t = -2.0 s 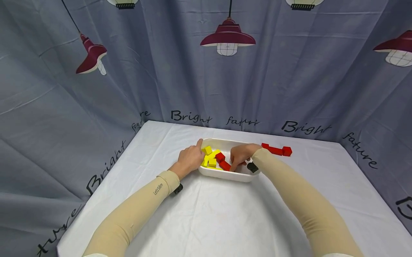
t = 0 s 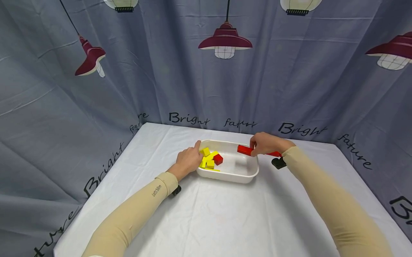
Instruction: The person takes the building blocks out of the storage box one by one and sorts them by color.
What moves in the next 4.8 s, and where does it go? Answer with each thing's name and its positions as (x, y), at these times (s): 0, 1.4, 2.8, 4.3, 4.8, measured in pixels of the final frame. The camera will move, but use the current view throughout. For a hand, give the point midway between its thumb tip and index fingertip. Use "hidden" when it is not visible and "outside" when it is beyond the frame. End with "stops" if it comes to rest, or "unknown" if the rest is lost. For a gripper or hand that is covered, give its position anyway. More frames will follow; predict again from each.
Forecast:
red rectangular block: (245, 150) (267, 155) (265, 157) stops
right hand: (256, 154) (277, 159) (278, 159) (250, 151) (237, 152)

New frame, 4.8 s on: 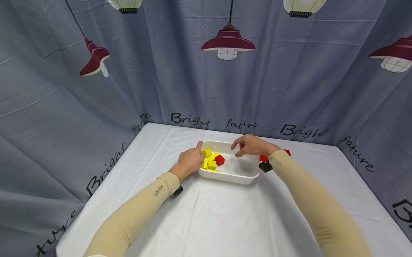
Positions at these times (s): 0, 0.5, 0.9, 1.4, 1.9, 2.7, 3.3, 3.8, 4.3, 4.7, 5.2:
red cube: (220, 160) (220, 160) (220, 160) (220, 160) (219, 161) (229, 156) (240, 152) (251, 149) (262, 149) (272, 152) (279, 156)
right hand: (239, 153) (233, 155) (230, 156) (228, 158) (226, 160) (235, 157) (248, 152) (259, 150) (269, 149) (279, 152) (286, 158)

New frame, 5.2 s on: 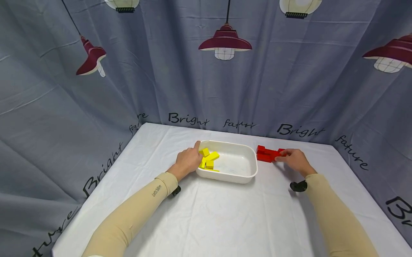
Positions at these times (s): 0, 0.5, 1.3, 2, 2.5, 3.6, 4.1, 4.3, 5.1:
right hand: (283, 157) (285, 159) (283, 162) (284, 162) (284, 163) (268, 157) (251, 158) (245, 159) (227, 159)

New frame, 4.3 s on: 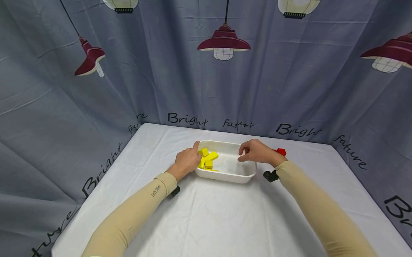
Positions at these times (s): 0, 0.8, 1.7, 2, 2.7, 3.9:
yellow cube: (209, 164) (209, 164) (209, 164) (209, 164) (209, 164) (228, 155)
right hand: (244, 159) (226, 159) (218, 163) (217, 164) (218, 165) (237, 155)

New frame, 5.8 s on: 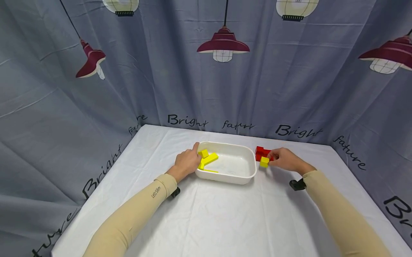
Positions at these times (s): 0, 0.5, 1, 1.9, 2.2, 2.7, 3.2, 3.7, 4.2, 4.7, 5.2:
right hand: (273, 163) (271, 167) (270, 168) (267, 161) (262, 159) (248, 156) (237, 159) (229, 163) (222, 158) stops

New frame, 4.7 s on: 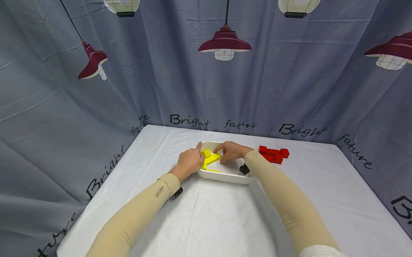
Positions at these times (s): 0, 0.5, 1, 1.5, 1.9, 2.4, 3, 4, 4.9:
long yellow block: (212, 158) (213, 160) (218, 159) (231, 156) (242, 155) (255, 155) (271, 158) (283, 167) (281, 171)
right hand: (222, 158) (224, 160) (230, 158) (244, 156) (255, 155) (268, 155) (284, 160) (296, 169) (292, 171)

